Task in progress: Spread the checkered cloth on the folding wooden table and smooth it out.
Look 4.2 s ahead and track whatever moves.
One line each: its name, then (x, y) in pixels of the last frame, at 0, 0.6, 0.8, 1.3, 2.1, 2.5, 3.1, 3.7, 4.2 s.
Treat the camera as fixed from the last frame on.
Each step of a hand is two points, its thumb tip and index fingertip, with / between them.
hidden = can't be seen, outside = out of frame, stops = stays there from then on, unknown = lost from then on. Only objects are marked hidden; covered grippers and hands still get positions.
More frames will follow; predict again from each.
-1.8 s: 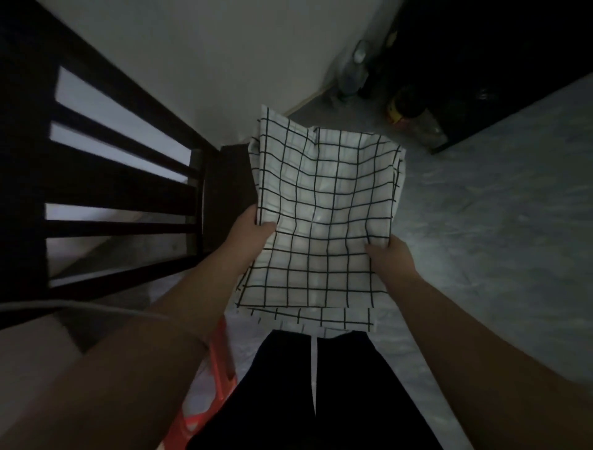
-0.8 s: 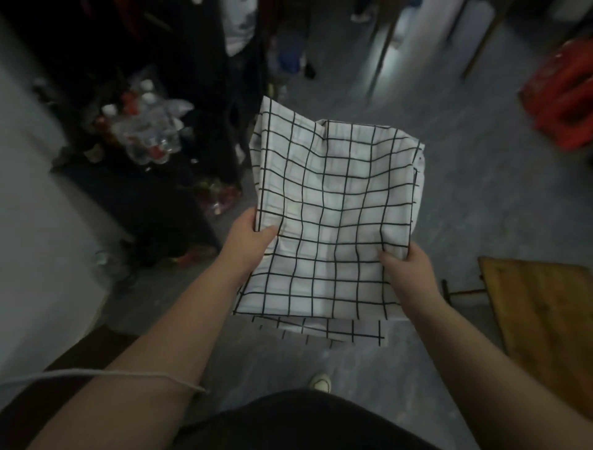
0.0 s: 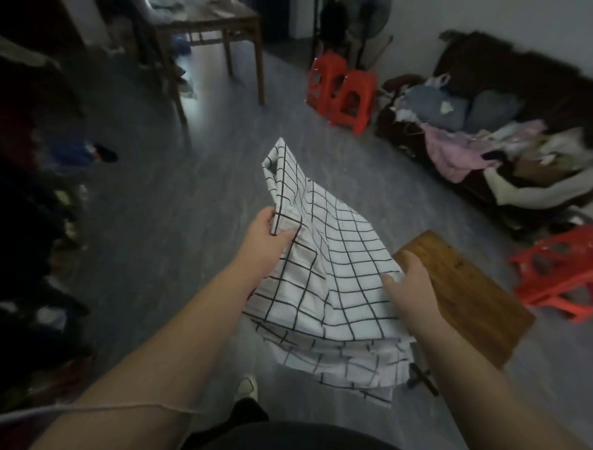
white checkered cloth: (329, 274) (333, 179) (364, 165) (423, 144) (483, 111) (508, 112) (574, 146) outside outside
left hand: (296, 228)/(291, 212) (344, 155)/(346, 146) (371, 142)/(372, 135) (436, 96)/(436, 113) (510, 98)/(529, 96) outside outside outside outside
right hand: (380, 273)/(395, 254) (331, 184)/(344, 164) (366, 179)/(371, 155) (458, 134)/(454, 122) (579, 73)/(561, 84) outside outside outside outside

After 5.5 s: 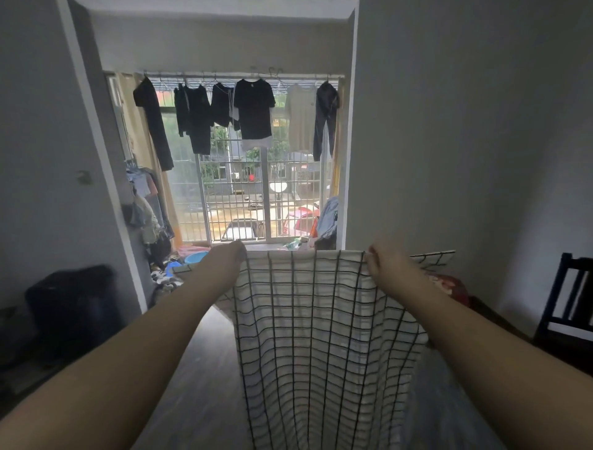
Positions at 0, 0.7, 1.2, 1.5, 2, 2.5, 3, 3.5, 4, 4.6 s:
white checkered cloth: (320, 348) (262, 351) (263, 299) (262, 254) (260, 257) (259, 338) outside outside outside outside
left hand: (232, 258)/(240, 261) (195, 277)/(203, 278) (207, 220)/(218, 219) (202, 180)/(212, 181) (191, 206)/(206, 203) (198, 350)/(214, 342) outside outside outside outside
right hand: (369, 252)/(370, 259) (344, 273)/(337, 274) (324, 225)/(316, 223) (321, 177)/(313, 179) (320, 204)/(315, 210) (326, 346)/(320, 341) outside outside outside outside

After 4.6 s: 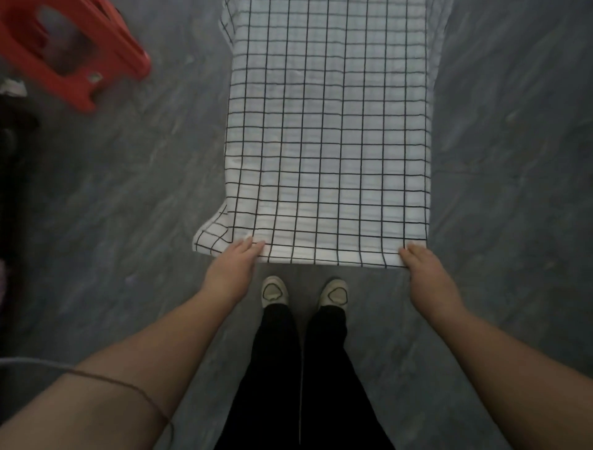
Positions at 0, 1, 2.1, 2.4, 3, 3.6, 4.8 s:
white checkered cloth: (328, 125) (337, 86) (348, 95) (341, 97) (336, 96) (341, 108) (347, 105)
left hand: (245, 260)/(260, 236) (319, 233)/(331, 201) (406, 202)/(409, 166) (403, 197)/(408, 166) (402, 199)/(411, 161) (397, 200)/(411, 163) (395, 200)/(411, 163)
right hand: (420, 276)/(403, 246) (402, 264)/(407, 233) (412, 206)/(427, 175) (412, 206)/(412, 187) (416, 224)/(414, 209) (438, 238)/(436, 239) (414, 223)/(420, 194)

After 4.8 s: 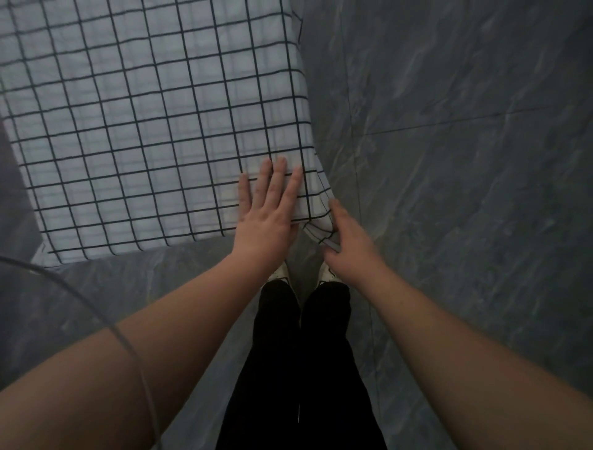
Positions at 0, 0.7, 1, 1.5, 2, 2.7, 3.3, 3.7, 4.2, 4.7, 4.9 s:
white checkered cloth: (158, 97) (137, 56) (113, 47) (68, 60) (51, 85) (55, 105) (63, 92) (85, 68) (69, 55) (61, 45) (78, 39)
left hand: (289, 222)/(293, 168) (303, 214)/(293, 160) (260, 217)/(245, 159) (69, 273)/(18, 231) (41, 269)/(50, 253) (58, 259)/(62, 266) (75, 259)/(68, 223) (82, 263)/(83, 238) (36, 206)/(36, 182) outside (0, 124)/outside
right hand: (325, 248)/(330, 202) (314, 236)/(320, 197) (296, 217)/(292, 160) (91, 251)/(63, 205) (54, 248)/(31, 210) (62, 251)/(29, 212) (65, 251)/(32, 212) (59, 229)/(34, 206) (50, 211)/(48, 170) (20, 150)/(24, 111) (12, 106)/(9, 60)

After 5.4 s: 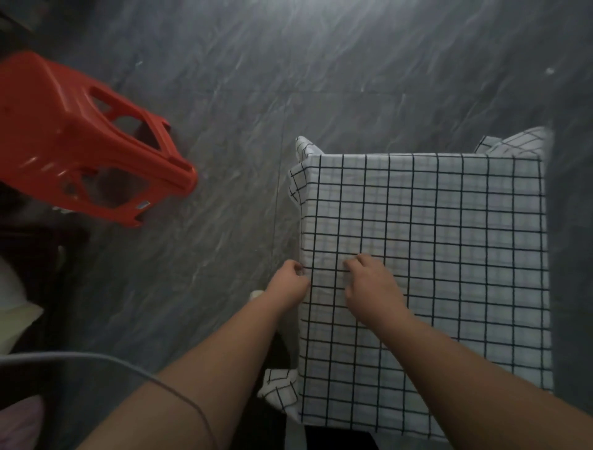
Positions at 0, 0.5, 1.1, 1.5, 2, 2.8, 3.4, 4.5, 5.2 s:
white checkered cloth: (424, 283) (413, 266) (403, 239) (407, 240) (413, 245) (434, 263) (458, 257) (472, 276) (457, 237)
left hand: (306, 275)/(299, 267) (308, 195)/(307, 177) (299, 152)/(314, 170) (302, 151)/(305, 169) (312, 161)/(318, 160) (461, 176)/(477, 150) (524, 165)/(520, 152) (541, 166)/(542, 145) (524, 156)/(516, 161)
right hand: (348, 280)/(345, 260) (327, 204)/(331, 174) (317, 200)/(323, 171) (314, 199)/(323, 170) (323, 192)/(324, 167) (514, 208)/(540, 187) (536, 199)/(547, 189) (545, 193)/(554, 175) (521, 167)/(511, 160)

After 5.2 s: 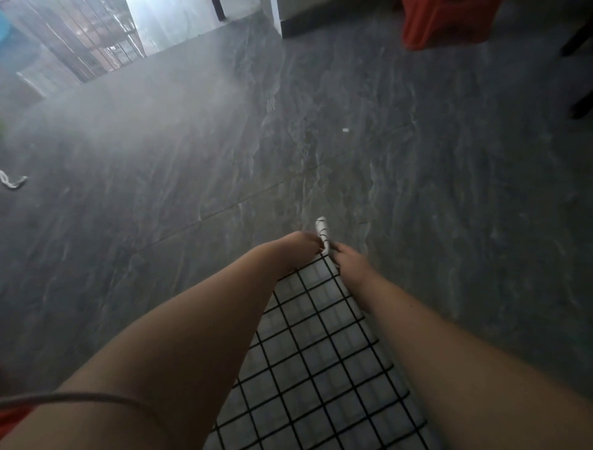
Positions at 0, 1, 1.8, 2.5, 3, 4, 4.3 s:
white checkered cloth: (306, 380) outside outside outside outside outside outside
left hand: (319, 247)/(321, 249) (275, 302)/(279, 271) (188, 423)/(182, 365) outside/(107, 411) outside/(209, 444) outside outside
right hand: (325, 257)/(316, 251) (312, 328)/(309, 292) (209, 398)/(188, 354) (283, 363)/(271, 316) outside/(231, 432) outside outside

